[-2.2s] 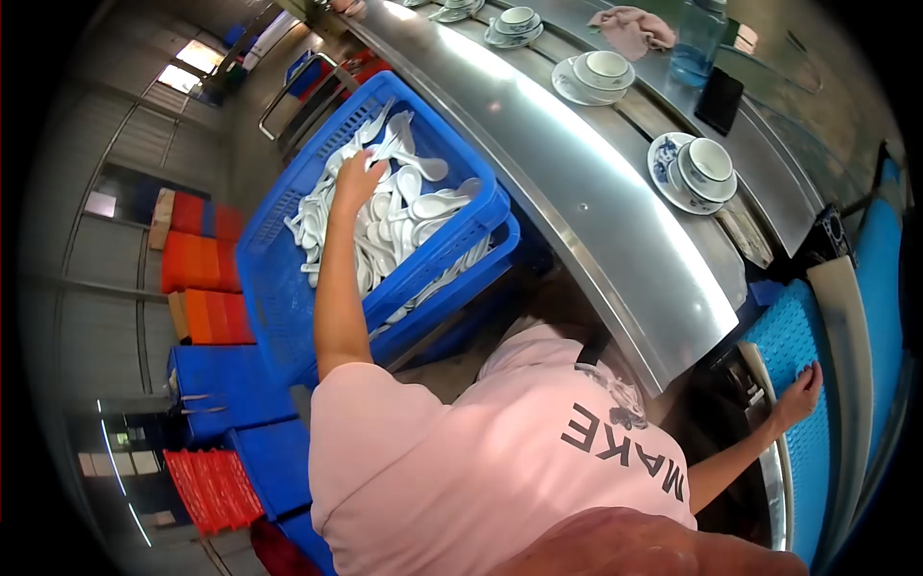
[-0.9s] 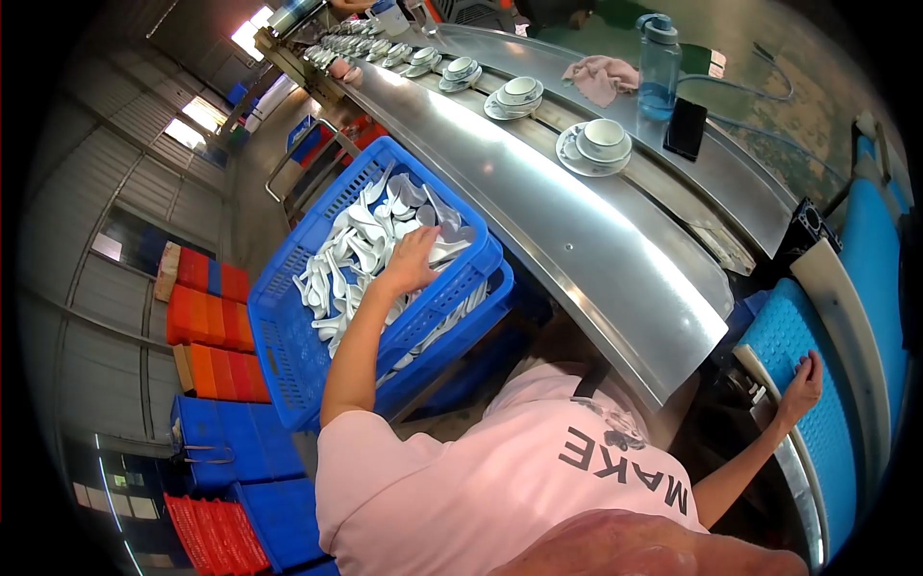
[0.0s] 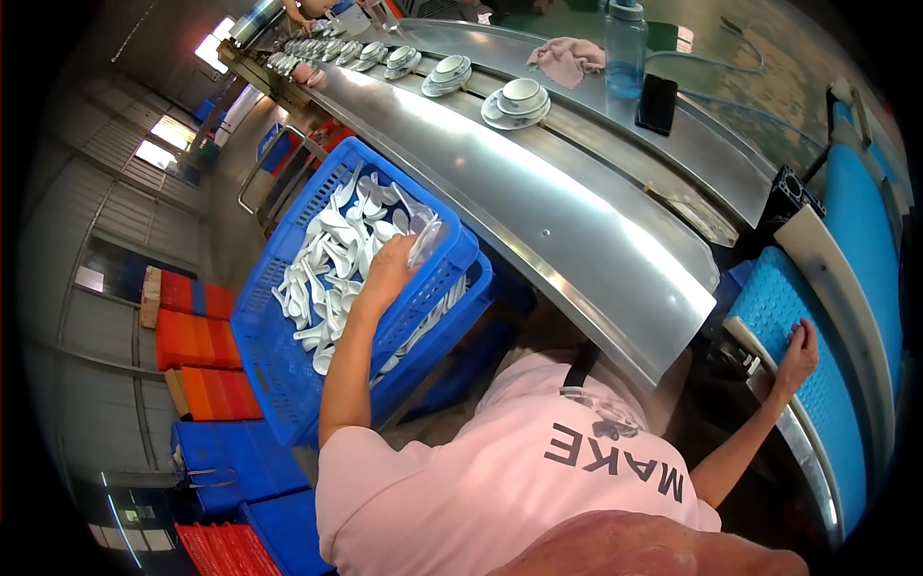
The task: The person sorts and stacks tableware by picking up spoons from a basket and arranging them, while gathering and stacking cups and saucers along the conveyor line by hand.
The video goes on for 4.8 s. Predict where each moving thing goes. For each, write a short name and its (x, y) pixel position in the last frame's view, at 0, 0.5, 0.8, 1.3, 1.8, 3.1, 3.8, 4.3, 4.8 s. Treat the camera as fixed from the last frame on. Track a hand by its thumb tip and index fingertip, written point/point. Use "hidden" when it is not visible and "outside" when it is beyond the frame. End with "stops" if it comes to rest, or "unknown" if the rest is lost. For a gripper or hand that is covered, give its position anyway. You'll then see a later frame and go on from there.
bunch of white ceramic spoons: (423, 242) (414, 238) (468, 229) (576, 215) (598, 255) (571, 244) stops
left hand: (417, 267)/(420, 241) (419, 258)/(411, 235) (367, 221)/(358, 202) (559, 213)/(570, 191) (592, 261)/(605, 232) (574, 253)/(573, 226) (576, 255)/(578, 226) stops
right hand: (803, 328)/(804, 318) (818, 352)/(822, 342) (822, 389)/(826, 376) (823, 385)/(825, 379) (822, 386)/(824, 379) (823, 375)/(824, 367) stops

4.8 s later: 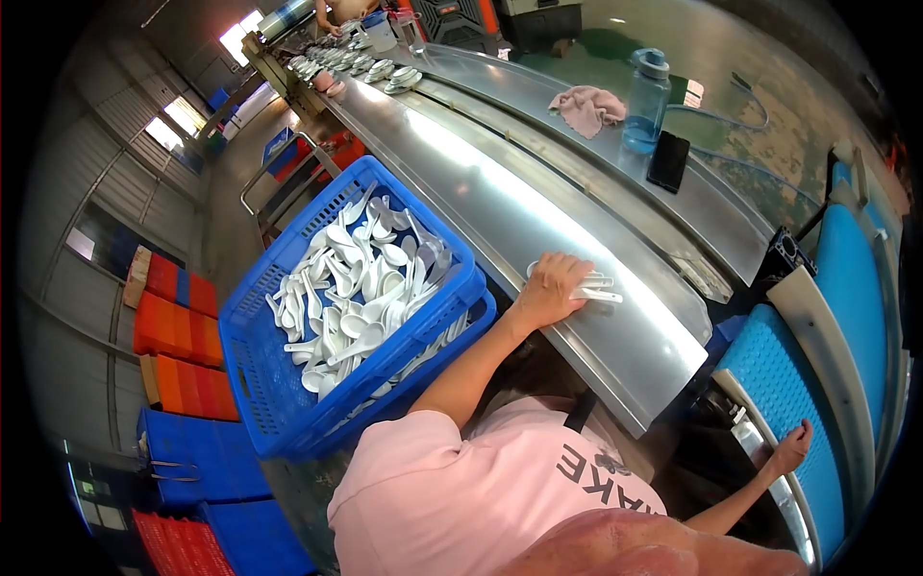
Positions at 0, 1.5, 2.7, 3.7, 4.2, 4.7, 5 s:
right hand: (803, 428)/(804, 421) (803, 428)/(805, 420) (820, 446)/(822, 440) (818, 461)/(817, 458) (818, 462)/(817, 458) unknown

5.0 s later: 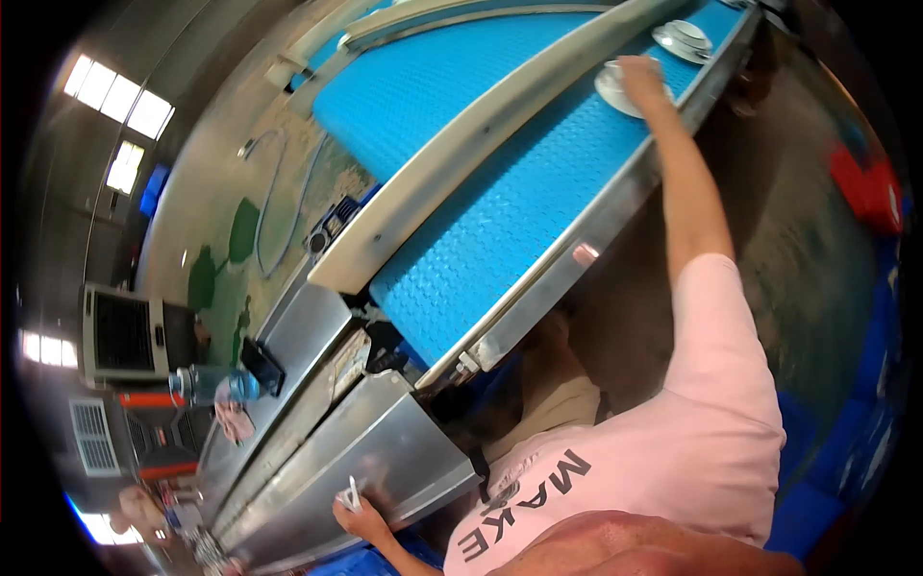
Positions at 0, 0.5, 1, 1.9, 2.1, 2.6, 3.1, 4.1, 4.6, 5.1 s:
white plate, bowl and cup set: (626, 85) (618, 100) (601, 115) (592, 118) (597, 118) (595, 120) (588, 134) stops
right hand: (627, 71)/(624, 63) (635, 79)/(633, 69) (596, 101)/(592, 87) (582, 129)/(563, 117) (581, 129)/(561, 117) (578, 133)/(560, 121) (573, 143)/(554, 130) stops

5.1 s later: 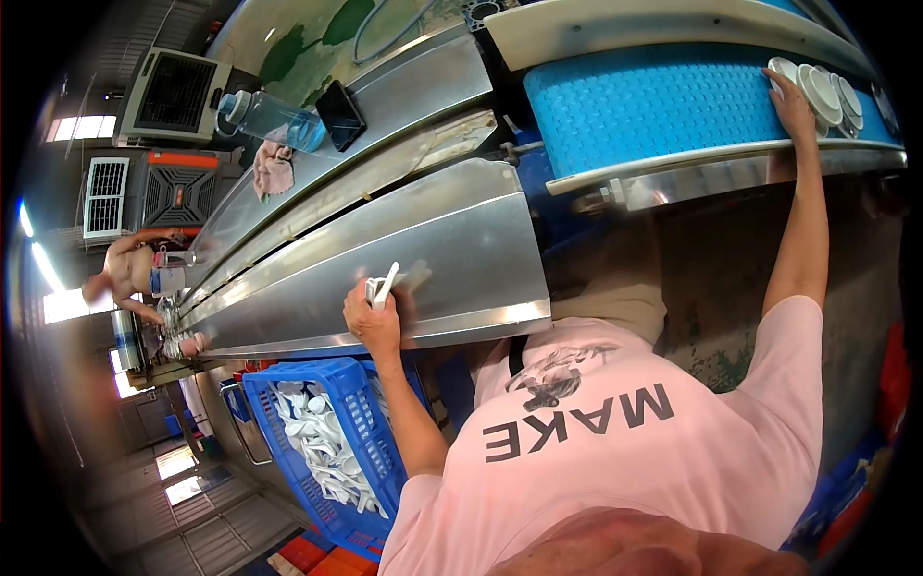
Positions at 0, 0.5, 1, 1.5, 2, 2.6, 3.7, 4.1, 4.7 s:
white plate, bowl and cup set: (808, 92) (807, 91) (809, 92) (808, 92) (804, 90) (759, 81) (613, 97) (380, 229) (237, 280)
right hand: (774, 89)/(765, 67) (774, 89)/(765, 67) (773, 89)/(765, 67) (773, 90)/(765, 68) (766, 92)/(758, 69) (723, 107)/(722, 87) (695, 83)/(686, 62) (591, 62)/(577, 56) (465, 119)/(452, 115)

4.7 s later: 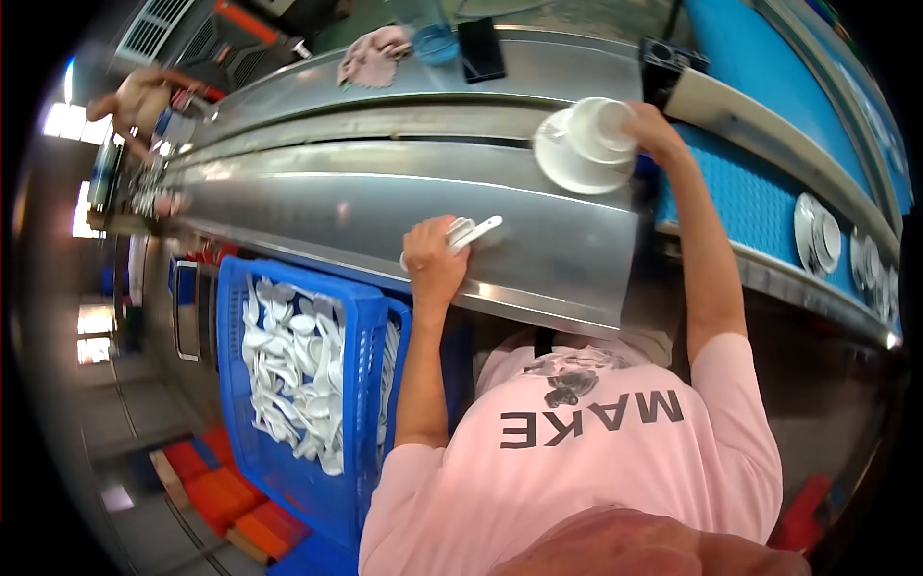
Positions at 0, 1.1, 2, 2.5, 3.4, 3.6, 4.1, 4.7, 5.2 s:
bunch of white ceramic spoons: (463, 235) (429, 252) (433, 192) (419, 227) (478, 183) (470, 190) (442, 226) (455, 215) (488, 176)
white plate, bowl and cup set: (590, 143) (242, 155) stops
blue-patterned plate, bowl and cup set: (818, 235) (765, 208) (567, 144) (497, 132) stops
blue-patterned plate, bowl and cup set: (865, 262) (865, 262) (865, 262) (858, 253) (743, 200) (648, 162) (377, 135) stops
blue-patterned plate, bowl and cup set: hidden hidden (869, 279) (869, 279) (869, 279) (869, 279) (828, 241) (774, 215) (632, 193)
left hand: (462, 241)/(456, 222) (434, 228)/(435, 224) (427, 174)/(431, 174) (423, 205)/(417, 197) (485, 178)/(480, 165) (482, 175)/(483, 171) (444, 201)/(447, 205) (438, 187)/(442, 191) (471, 152)/(473, 158)
right hand: (622, 131)/(609, 119) (791, 214)/(787, 197) (606, 126)/(603, 106) (829, 191)/(832, 174) (746, 179)/(739, 153) (651, 144)/(639, 120) (837, 213)/(846, 215) (798, 220)/(799, 207) (642, 141)/(641, 128)

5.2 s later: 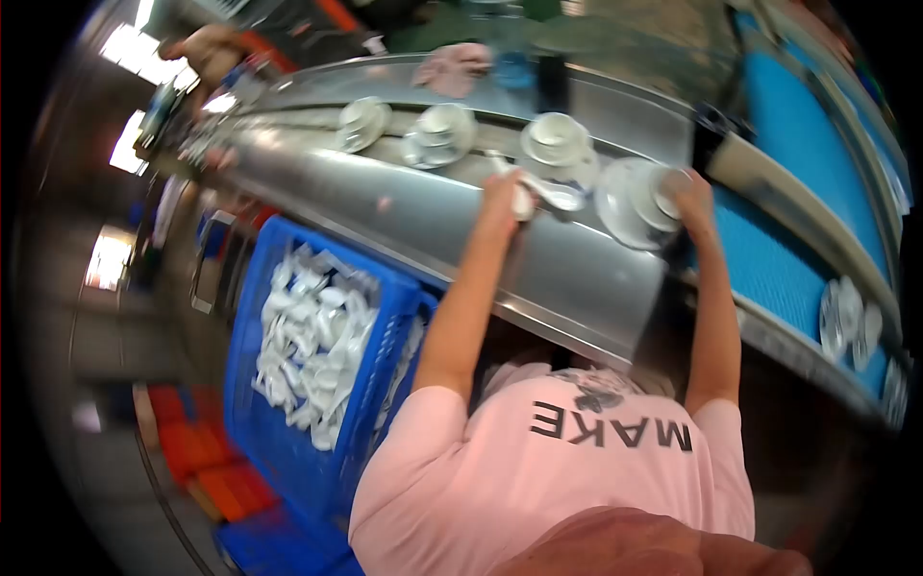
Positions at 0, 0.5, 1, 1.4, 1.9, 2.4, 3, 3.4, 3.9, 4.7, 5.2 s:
bunch of white ceramic spoons: (531, 192) (473, 187) (497, 224) (501, 233) (519, 186) (507, 163) (442, 134) (423, 147) (365, 138) stops
blue-patterned plate, bowl and cup set: (643, 202) (582, 194) (582, 194) (582, 194) (582, 194) (582, 194) (461, 116) stops
blue-patterned plate, bowl and cup set: (841, 317) (841, 317) (818, 297) (807, 293) (793, 282) (717, 219) (586, 144) (586, 144) (586, 144) (488, 131) (439, 138)
blue-patterned plate, bowl and cup set: (868, 334) (868, 334) (868, 334) (868, 334) (868, 334) (868, 334) (868, 334) (788, 249) (785, 258) (574, 160) (550, 164)
left hand: (518, 168)/(520, 175) (494, 196)/(497, 190) (509, 233)/(501, 222) (503, 235)/(504, 225) (509, 186)/(511, 176) (500, 159)/(502, 160) (441, 130)/(444, 129) (431, 148)/(425, 153) (514, 162)/(513, 155) (470, 124)/(479, 107) (369, 158)/(355, 155)
right hand: (670, 185)/(672, 174) (766, 201)/(767, 182) (853, 272)/(851, 262) (833, 287)/(838, 270) (801, 273)/(804, 251) (744, 219)/(740, 205) (497, 186)/(485, 180) (803, 213)/(801, 187) (806, 251)/(811, 235) (604, 165)/(601, 145) (858, 287)/(863, 287)

